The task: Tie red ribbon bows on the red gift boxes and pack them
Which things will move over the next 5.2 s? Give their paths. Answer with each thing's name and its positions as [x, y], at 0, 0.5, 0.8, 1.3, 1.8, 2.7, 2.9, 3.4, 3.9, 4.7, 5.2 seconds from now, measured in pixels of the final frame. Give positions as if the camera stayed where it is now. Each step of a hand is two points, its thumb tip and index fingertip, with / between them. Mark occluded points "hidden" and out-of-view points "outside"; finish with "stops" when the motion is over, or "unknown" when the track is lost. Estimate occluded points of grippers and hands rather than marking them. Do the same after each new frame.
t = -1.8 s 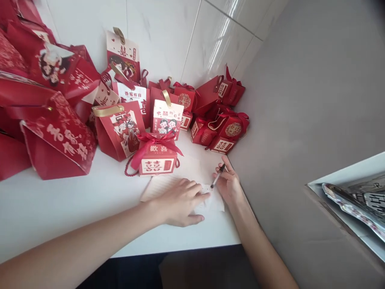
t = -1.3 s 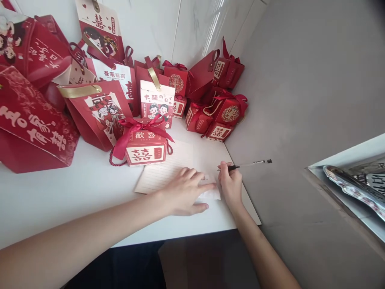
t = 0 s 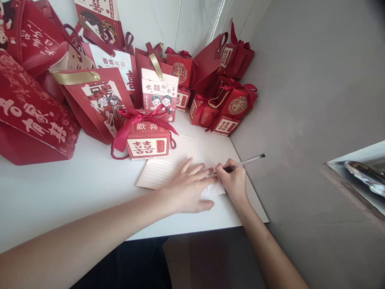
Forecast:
red gift box with ribbon: [148, 136] [148, 136] [148, 136] [133, 142] [130, 145] [146, 146] [145, 147] [137, 134] stops
black and clear pen: [241, 164] [250, 173] [221, 167] [206, 161] [145, 136] stops
left hand: [212, 203]/[219, 178] [217, 206]/[223, 179] [158, 155]/[171, 154] [123, 119]/[131, 113] [141, 126]/[145, 124] [145, 134]/[144, 124] [144, 135]/[143, 114] [128, 131]/[133, 125] [131, 127]/[132, 127] [132, 129]/[133, 129] [134, 131]/[136, 128]
right hand: [217, 165]/[224, 174] [233, 158]/[235, 158] [217, 156]/[215, 152] [141, 134]/[146, 119] [132, 148]/[115, 145] [168, 119]/[167, 121] [163, 119]/[173, 138] [137, 142]/[160, 147] [138, 144]/[156, 152] [142, 151]/[161, 154] [145, 138]/[166, 154]

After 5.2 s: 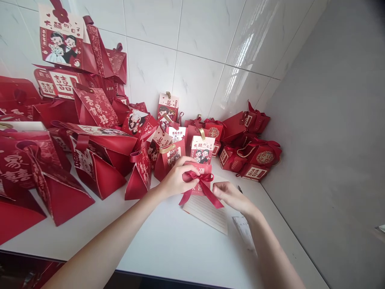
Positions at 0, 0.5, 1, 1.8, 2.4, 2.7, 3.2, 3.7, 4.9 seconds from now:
red gift box with ribbon: [200, 180] [201, 179] [200, 180] [201, 179] [203, 181] [201, 180] [206, 175] [233, 161] [202, 177]
lined notebook: [209, 212] [209, 212] [209, 212] [209, 212] [209, 212] [209, 212] [209, 212] [218, 207] [241, 217]
left hand: [197, 179]/[198, 177] [199, 176]/[192, 171] [194, 169]/[188, 175] [184, 168]/[185, 170] [188, 168]/[189, 172] [188, 166]/[192, 166] [188, 164]/[189, 158] [202, 206]/[207, 200] [184, 170]/[193, 160]
right hand: [208, 187]/[218, 198] [212, 177]/[218, 188] [211, 185]/[215, 193] [215, 174]/[217, 184] [217, 173]/[218, 180] [214, 176]/[218, 166] [205, 193]/[224, 157] [237, 167]/[234, 161] [206, 193]/[212, 162]

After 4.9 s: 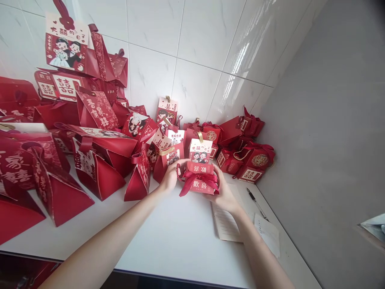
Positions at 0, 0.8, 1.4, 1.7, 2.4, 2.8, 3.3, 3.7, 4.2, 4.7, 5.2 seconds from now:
left hand: [183, 171]/[192, 162] [194, 170]/[191, 160] [197, 177]/[191, 166] [197, 178]/[191, 166] [198, 179]/[192, 166] stops
right hand: [204, 194]/[210, 164] [206, 193]/[211, 163] [212, 201]/[214, 208] [185, 200]/[182, 211] [181, 201]/[179, 217] [179, 204]/[176, 220] [174, 211]/[176, 226] [214, 175]/[216, 186] [208, 185]/[214, 191] [211, 203]/[216, 212] [210, 206]/[216, 214]

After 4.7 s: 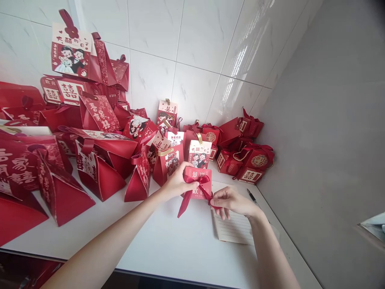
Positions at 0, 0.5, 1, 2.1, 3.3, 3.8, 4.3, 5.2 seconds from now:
left hand: [197, 183]/[193, 169] [197, 182]/[193, 169] [200, 186]/[197, 166] [187, 171]/[189, 174] [183, 173]/[184, 176] [184, 171]/[185, 176] [194, 178]/[189, 179] [168, 153]/[168, 155]
right hand: [209, 203]/[215, 212] [209, 206]/[215, 214] [206, 180]/[212, 187] [205, 181]/[207, 188] [209, 177]/[210, 185] [211, 176]/[212, 184] [208, 182]/[217, 187] [246, 168]/[243, 172]

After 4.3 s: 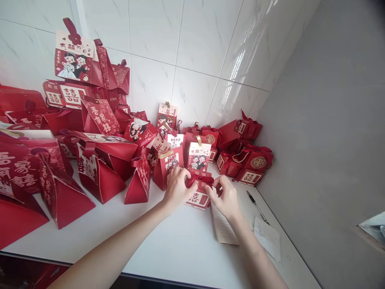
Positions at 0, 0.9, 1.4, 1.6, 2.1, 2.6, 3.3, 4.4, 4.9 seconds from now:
left hand: [193, 180]/[189, 181] [168, 156]/[168, 158] [167, 150]/[175, 149] [199, 143]/[206, 138] [208, 133]/[208, 142] [195, 180]/[189, 178] [192, 172]/[187, 176] [261, 221]/[251, 216] [256, 221]/[251, 227]
right hand: [208, 184]/[216, 189] [245, 170]/[242, 174] [258, 162]/[243, 164] [246, 139]/[223, 139] [243, 131]/[224, 148] [205, 175]/[204, 171] [211, 177]/[214, 178] [202, 172]/[203, 175] [203, 174]/[205, 175]

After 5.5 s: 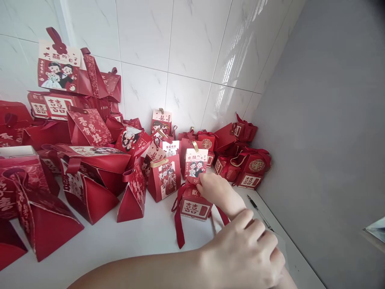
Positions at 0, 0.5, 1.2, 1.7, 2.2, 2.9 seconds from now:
red gift box with ribbon: [196, 203] [179, 213] [168, 217] stops
left hand: [275, 260]/[264, 251] [282, 282]/[270, 286] [276, 270]/[259, 284] unknown
right hand: [200, 183]/[200, 187] [189, 197]/[183, 195] [180, 207]/[172, 204] unknown

